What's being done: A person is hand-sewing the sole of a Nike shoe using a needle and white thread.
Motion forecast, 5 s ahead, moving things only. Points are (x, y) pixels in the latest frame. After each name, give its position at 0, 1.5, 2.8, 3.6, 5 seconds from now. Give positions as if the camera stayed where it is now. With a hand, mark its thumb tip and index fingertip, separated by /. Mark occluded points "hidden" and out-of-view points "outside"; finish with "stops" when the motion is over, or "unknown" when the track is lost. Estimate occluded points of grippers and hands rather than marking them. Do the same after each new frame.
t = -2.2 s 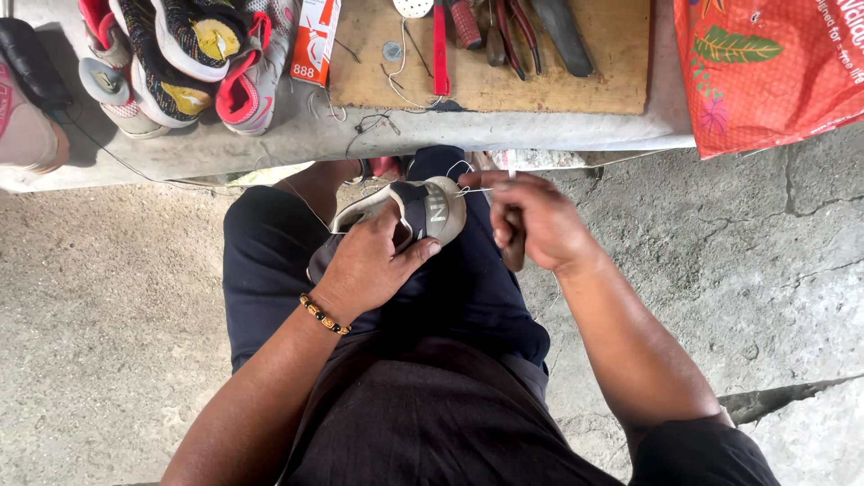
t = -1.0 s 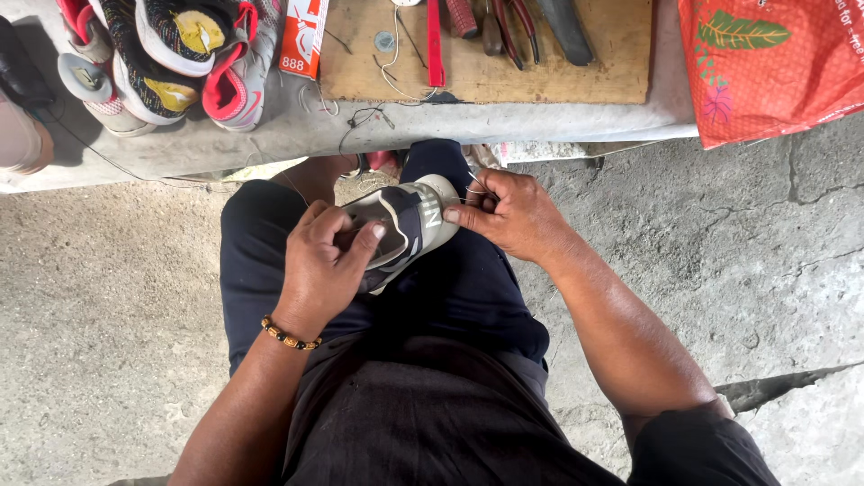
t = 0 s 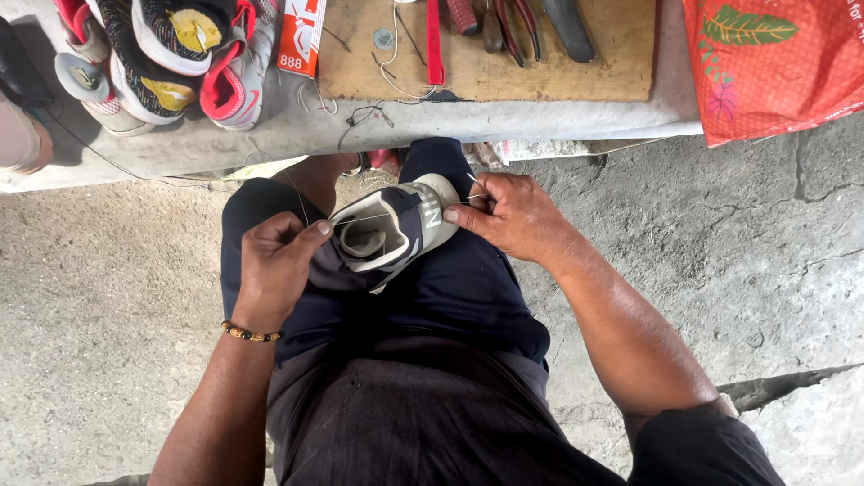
navy Nike shoe with white sole: (382, 234) (385, 229) (402, 220) stops
stitching awl with dark handle: (483, 200) (469, 197) (489, 223) (488, 228) (484, 216)
white sewing thread: (362, 219) (362, 236) (470, 190) stops
left hand: (321, 222)/(308, 250) (378, 276)/(355, 247) (424, 232)/(428, 216) (422, 230)/(427, 217) (415, 230)/(415, 221)
right hand: (448, 205)/(481, 214) (450, 207)/(447, 172) (488, 233)/(472, 207) (493, 236)/(477, 212) (505, 226)/(482, 209)

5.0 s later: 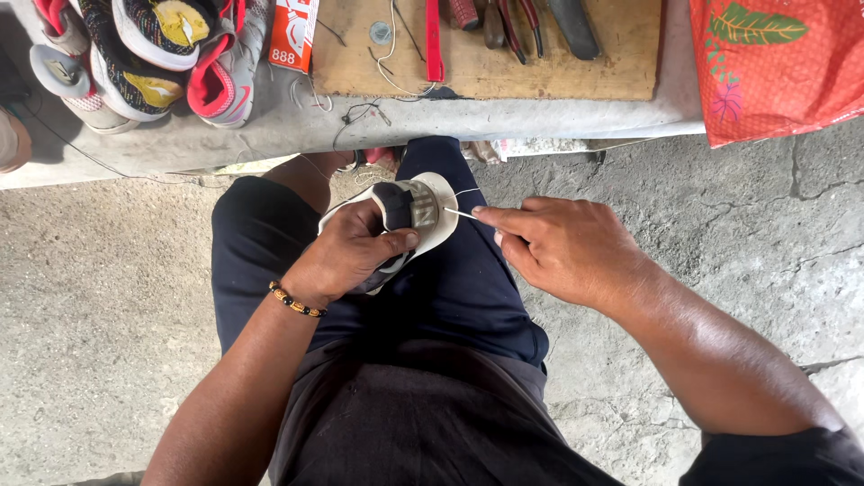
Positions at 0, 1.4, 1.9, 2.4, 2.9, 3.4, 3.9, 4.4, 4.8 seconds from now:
stitching awl with dark handle: (483, 220) (467, 213) (458, 212) (453, 212) (476, 220) (466, 204) (477, 201) stops
white sewing thread: (467, 190) (467, 190) (467, 190) (467, 190) (467, 190) (467, 190) (388, 214) (398, 221) (405, 226)
left hand: (412, 233)/(412, 224) (421, 228)/(427, 221) (420, 227)/(428, 220) (417, 224)/(423, 217) (420, 224)/(424, 220) (419, 234)/(414, 228) (382, 236)/(379, 229) (370, 203)/(370, 181) (368, 240)/(368, 242)
right hand: (505, 231)/(481, 213) (497, 220)/(462, 212) (495, 226)/(454, 208) (487, 220)/(445, 195) (485, 230)/(456, 223) (489, 213)/(452, 201) (487, 214)/(485, 206) (486, 210)/(483, 201) (482, 208)/(480, 202)

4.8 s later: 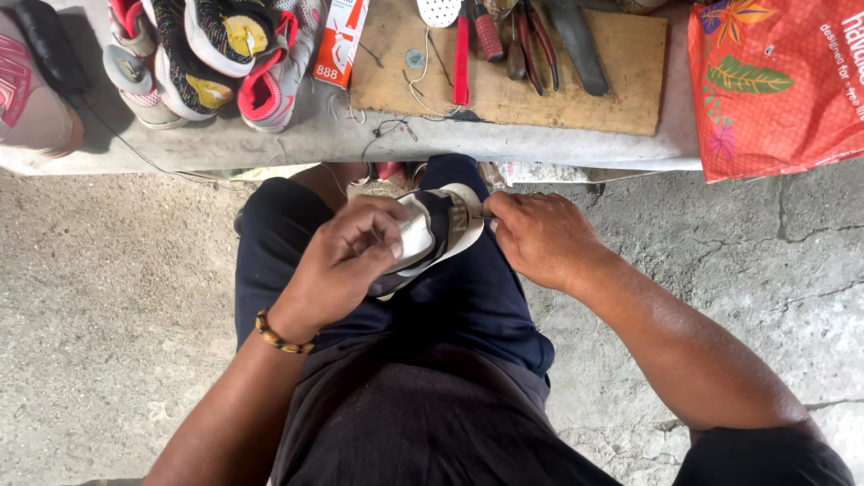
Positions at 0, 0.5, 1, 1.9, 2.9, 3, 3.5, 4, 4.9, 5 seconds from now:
navy Nike shoe with white sole: (419, 236) (424, 229) (426, 225) (415, 234) (420, 237) (421, 236) (379, 227) (379, 227) (433, 221) (432, 220)
stitching awl with dark handle: (490, 219) (488, 221) (516, 207) (496, 215) (517, 226) (537, 225) (631, 259) (559, 212) (517, 218) (532, 260)
white sewing thread: (424, 236) (431, 243) (491, 205) (394, 234) (490, 217) (495, 213) (626, 221) (541, 203) (486, 220) (493, 231)
left hand: (397, 244)/(397, 245) (427, 230)/(439, 228) (428, 233)/(439, 219) (362, 242)/(376, 241) (375, 237)/(373, 238) (377, 237)/(375, 237) (522, 219)/(533, 193) (533, 192)/(545, 182) (445, 242)/(423, 215) (448, 244)/(426, 214)
right hand: (498, 224)/(496, 219) (485, 226)/(493, 218) (479, 226)/(528, 219) (473, 219)/(495, 233) (530, 224)/(518, 220) (530, 229)/(510, 228) (631, 276)/(609, 231) (530, 204)/(524, 209) (493, 219)/(496, 212) (512, 220)/(499, 206)

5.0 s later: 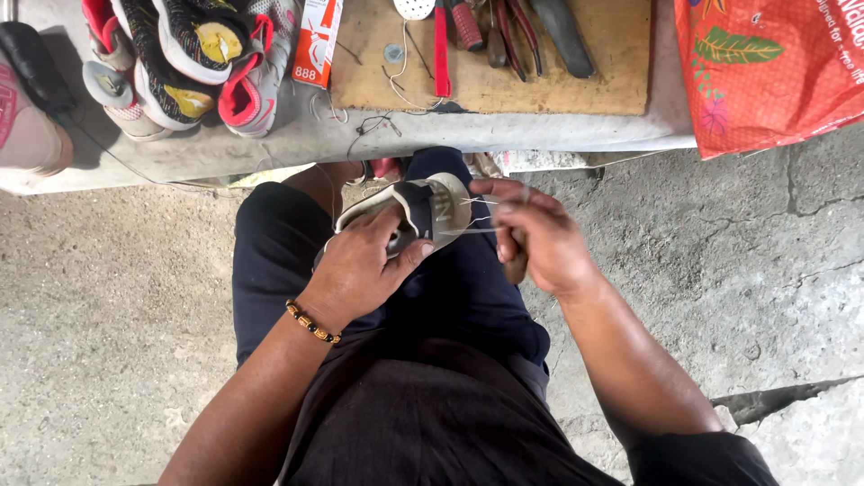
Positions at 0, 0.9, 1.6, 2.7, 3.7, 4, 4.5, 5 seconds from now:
navy Nike shoe with white sole: (409, 216) (404, 230) (394, 234) (391, 217) (381, 222) (383, 238) (402, 231) (405, 235)
stitching awl with dark handle: (516, 250) (487, 206) (485, 207) (502, 285) (488, 278) (498, 271) (495, 220) (490, 226)
white sewing thread: (473, 223) (391, 231) (369, 227) (377, 126) stops
left hand: (430, 238)/(408, 210) (376, 238)/(343, 262) (331, 230)/(314, 261) (431, 290)/(416, 292) (438, 305)/(390, 296) (434, 272)/(397, 260) (416, 180)/(407, 197) (406, 204)/(406, 205)
right hand: (493, 210)/(480, 197) (450, 218)/(476, 219) (451, 218)/(478, 224) (498, 202)/(445, 231) (465, 228)/(438, 216) (487, 205)/(447, 229) (485, 207)/(468, 199) (485, 232)/(472, 213)

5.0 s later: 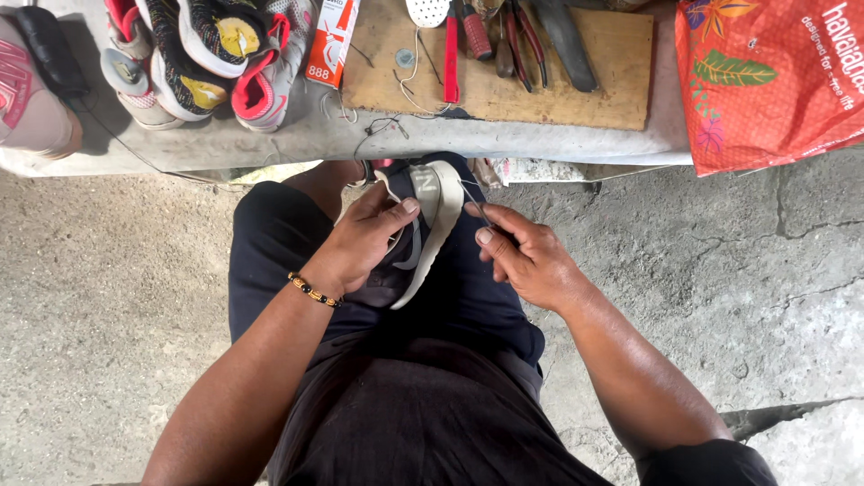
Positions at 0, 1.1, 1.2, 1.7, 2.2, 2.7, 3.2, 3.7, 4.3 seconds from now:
navy Nike shoe with white sole: (408, 232) (395, 207) (397, 209) (397, 207) (395, 203) (386, 194) stops
stitching awl with dark handle: (491, 227) (441, 142) (438, 144) (447, 145) (444, 142) (429, 141) (438, 141) (419, 137) (408, 139)
left hand: (410, 202)/(409, 204) (399, 181)/(399, 178) (396, 185)/(396, 182) (391, 191)/(390, 185) (390, 188)/(389, 180) (387, 181)/(387, 178) (387, 177)/(388, 172) (392, 173)/(393, 168) (393, 169)/(393, 166)
right hand: (486, 232)/(474, 214) (448, 146)/(439, 134) (447, 148)/(428, 132) (447, 147)/(427, 140) (447, 139)/(428, 138) (449, 140)/(427, 140) (449, 134)/(425, 143) (437, 128)/(416, 142) (433, 131)/(410, 136)

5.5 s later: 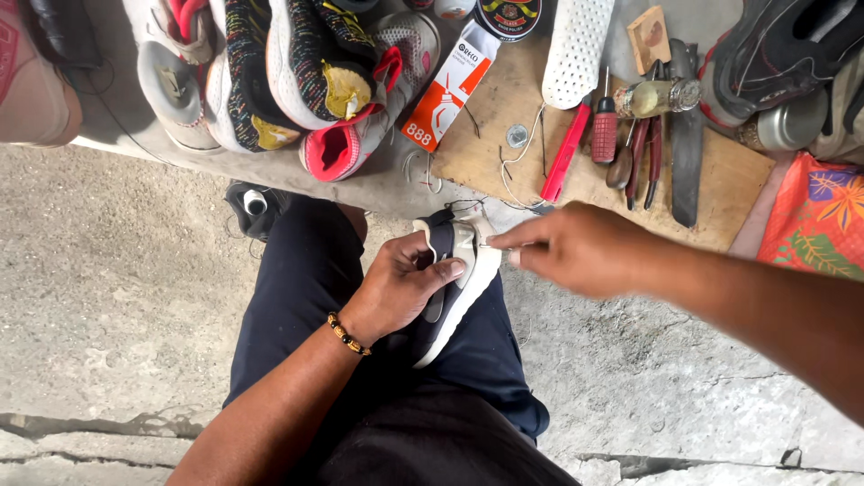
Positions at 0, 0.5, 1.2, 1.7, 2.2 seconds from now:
navy Nike shoe with white sole: (448, 283) (450, 285) (442, 303) (448, 300) (448, 296)
stitching awl with dark handle: (508, 248) (516, 251) (527, 254) (513, 250) (520, 245)
white sewing thread: (467, 205) (441, 223) (402, 249) (441, 253) (499, 232)
left hand: (466, 264)/(464, 257) (454, 278)/(442, 273) (383, 283)/(390, 265) (432, 259)/(445, 249) (441, 263)/(450, 264)
right hand: (528, 251)/(498, 247) (521, 252)/(499, 243) (535, 261)/(544, 260) (518, 252)/(524, 248) (504, 263)/(540, 248)

